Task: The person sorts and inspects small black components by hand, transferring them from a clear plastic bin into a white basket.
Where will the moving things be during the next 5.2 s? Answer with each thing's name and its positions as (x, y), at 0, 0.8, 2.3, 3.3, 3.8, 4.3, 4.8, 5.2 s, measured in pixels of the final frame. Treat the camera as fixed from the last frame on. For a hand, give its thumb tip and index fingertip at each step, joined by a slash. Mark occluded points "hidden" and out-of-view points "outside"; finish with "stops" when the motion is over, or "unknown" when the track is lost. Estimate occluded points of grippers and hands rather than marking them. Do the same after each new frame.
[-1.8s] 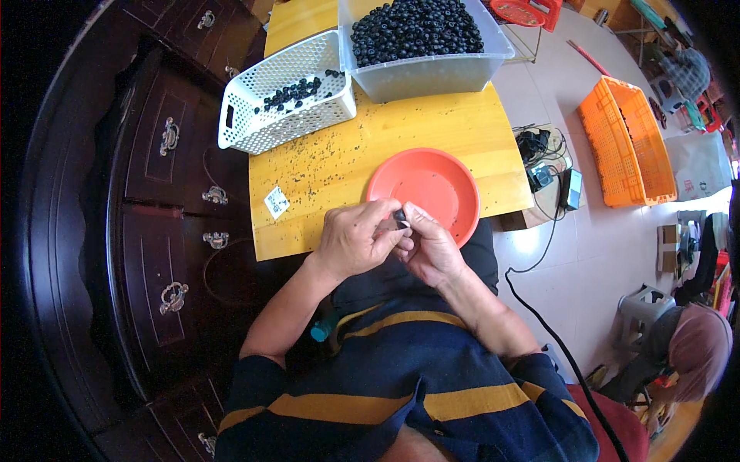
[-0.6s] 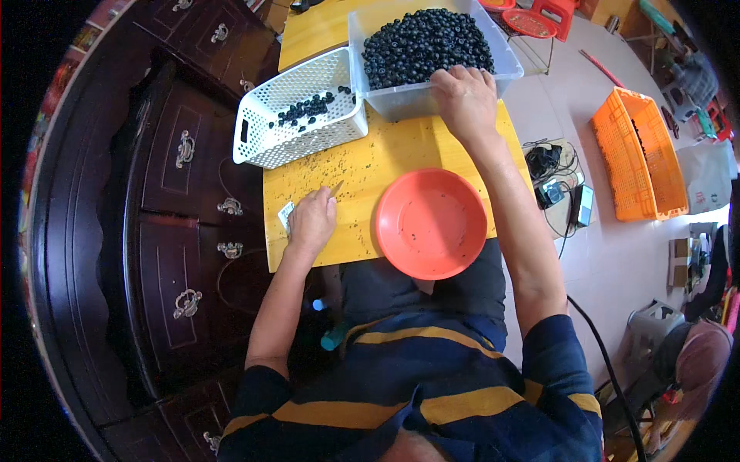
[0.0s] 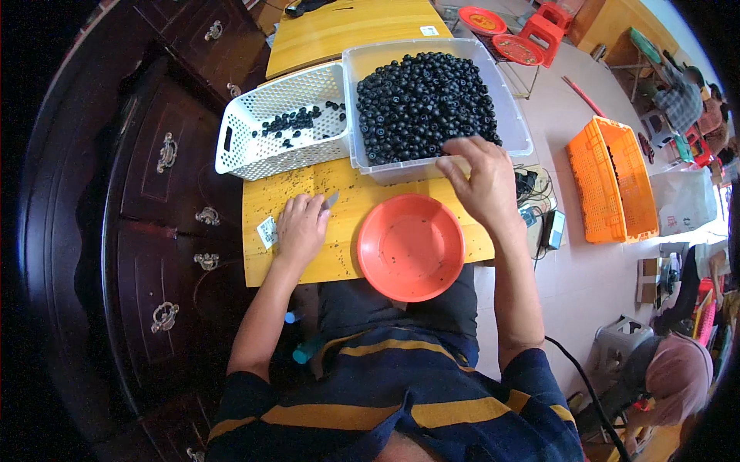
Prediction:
orange plastic bowl: (410, 247) (378, 254) (429, 111) (420, 104) (391, 127) (392, 259) (417, 241) (427, 231)
small knife with blue handle: (323, 208) hidden hidden (310, 224) stops
left hand: (328, 215)/(322, 200) (314, 227)/(317, 213) (394, 102)/(401, 90) (374, 104)/(381, 88) (321, 128)/(328, 105) (335, 259)/(334, 229) (375, 242)/(374, 220) (379, 232)/(382, 231)
right hand: (449, 157)/(453, 148) (465, 86)/(472, 72) (417, 78)/(431, 69) (488, 55)/(483, 46) (483, 243)/(499, 225) (496, 237)/(501, 231) (474, 223)/(465, 224) (478, 207)/(476, 206)

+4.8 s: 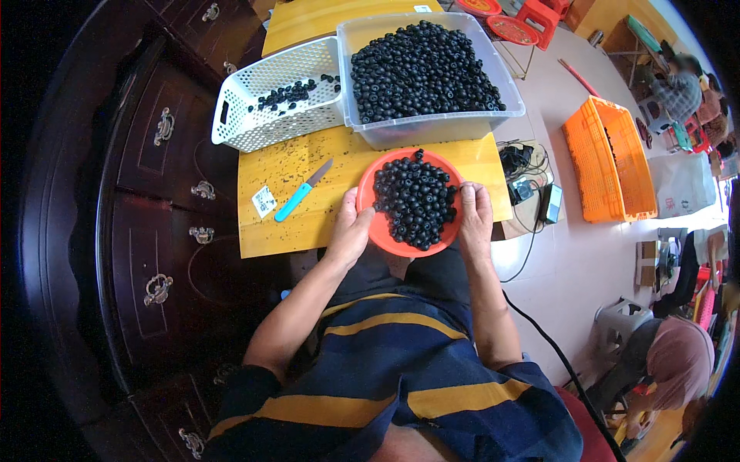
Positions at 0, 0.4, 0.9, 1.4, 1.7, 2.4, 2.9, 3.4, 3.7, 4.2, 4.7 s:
orange plastic bowl: (412, 202) (422, 194) (422, 194) (421, 194) (420, 187) (420, 179) stops
clear plastic bin of black components: (425, 79) (425, 79) (425, 79) (426, 69) (431, 53) (427, 57) stops
handful of black components: hidden hidden hidden hidden hidden hidden hidden hidden hidden (438, 168) (439, 195)
left hand: (369, 208)/(368, 187) (373, 198)/(377, 198) (370, 153)/(350, 130) (390, 112)/(388, 107) (399, 83)/(396, 84) (391, 140)/(384, 113) (391, 193)/(376, 171) (389, 190)/(380, 169) (388, 189)/(379, 168) (317, 192)/(307, 177) (306, 190)/(302, 186)
right hand: (469, 186)/(459, 188) (472, 171)/(470, 172) (451, 187)/(459, 177) (452, 186)/(461, 170) (451, 178)/(460, 163) (423, 161)/(435, 139) (414, 175)/(418, 159) (408, 177)/(412, 166) (408, 170)/(412, 163) (445, 137)/(432, 138) (448, 171)/(428, 162)

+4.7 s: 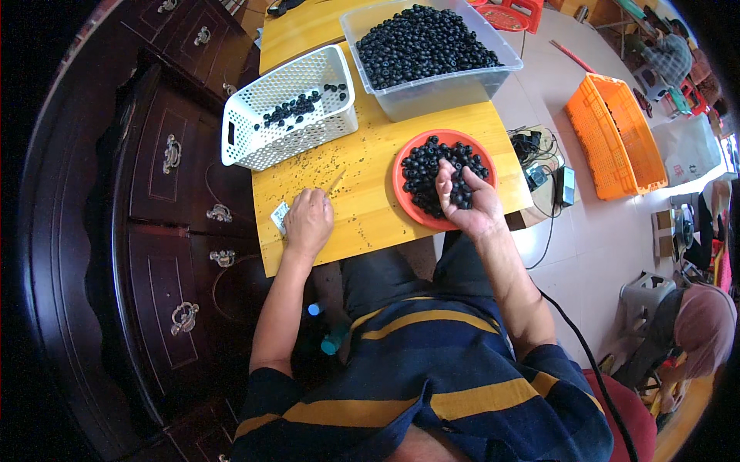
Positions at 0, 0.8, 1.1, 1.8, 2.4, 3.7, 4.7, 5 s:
small knife with blue handle: (328, 192) (365, 217) (404, 228) (450, 212) (432, 209) (436, 215) (430, 213) (429, 210)
handful of black components: (460, 192) (454, 202) (451, 205) (449, 211) (451, 229) (454, 237) (448, 235) (445, 234)
small black component: hidden hidden hidden hidden (435, 203) (441, 221) (438, 217) (436, 217)
left hand: (326, 202)/(321, 198) (357, 215)/(358, 213) (409, 231)/(400, 215) (443, 215)/(432, 197) (434, 204)/(436, 200) (446, 230)/(420, 218) (440, 225)/(416, 215) (437, 223)/(415, 214)
right hand: (466, 166)/(445, 159) (457, 177)/(435, 169) (459, 176)/(431, 166) (451, 179)/(425, 169) (447, 198)/(428, 202) (441, 209)/(446, 215) (440, 204)/(437, 204) (438, 206)/(435, 205)

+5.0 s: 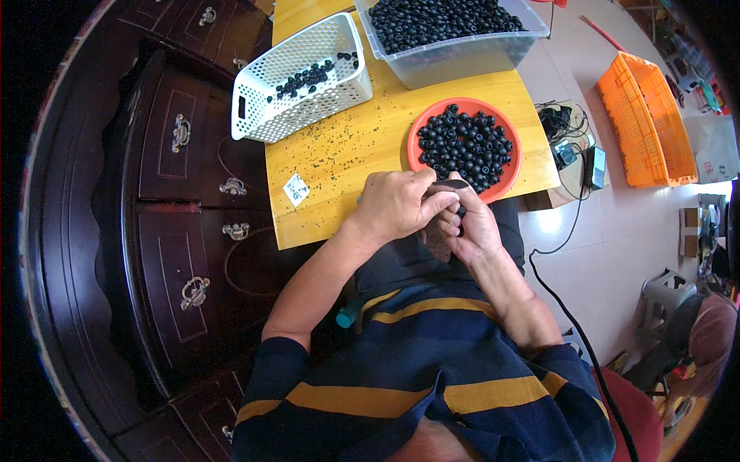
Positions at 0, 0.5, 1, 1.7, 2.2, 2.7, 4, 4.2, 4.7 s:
small knife with blue handle: (436, 186) (430, 184) (414, 165) (304, 78) (434, 201) (390, 217) (408, 216) stops
handful of black components: (461, 211) (462, 206) (461, 202) (455, 191) (457, 213) (443, 231) stops
small black component: (452, 192) (450, 186) (450, 177) hidden hidden hidden hidden hidden hidden
left hand: (452, 199)/(429, 189) (453, 190)/(447, 173) (445, 171)/(446, 170) (332, 78)/(318, 77) (444, 212)/(439, 188) (421, 215)/(424, 202) (429, 228)/(401, 217) stops
right hand: (454, 180)/(451, 179) (463, 166)/(453, 180) (460, 163)/(449, 174) (461, 157)/(436, 156) (455, 169)/(424, 161) (441, 201)/(420, 202) (429, 210)/(430, 212) (430, 207)/(430, 209) (432, 203)/(429, 210)

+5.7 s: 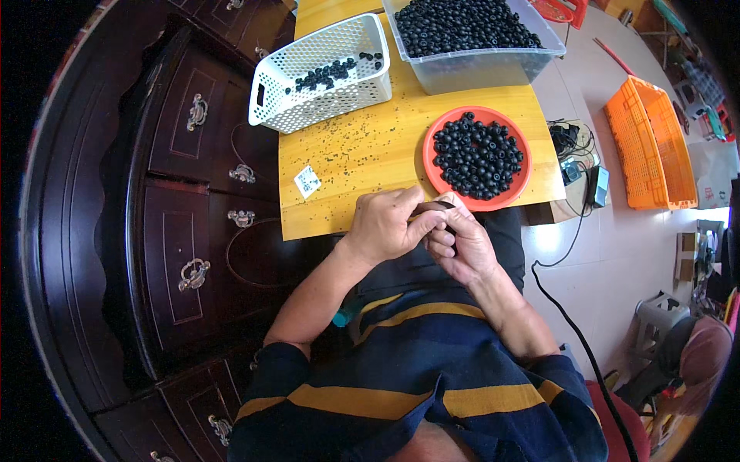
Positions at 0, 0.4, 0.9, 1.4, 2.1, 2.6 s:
small knife with blue handle: (423, 207) (415, 197) (368, 119) (434, 216) (410, 215) (392, 205)
left hand: (444, 220)/(416, 206) (432, 196)/(419, 186) (392, 125)/(378, 115) (440, 229)/(442, 206) (437, 219)/(428, 220) (426, 211)/(418, 201)
right hand: (447, 202)/(445, 206) (444, 200)/(433, 205) (464, 183)/(432, 178) (452, 193)/(424, 190) (446, 205)/(426, 204) (453, 213)/(439, 219)

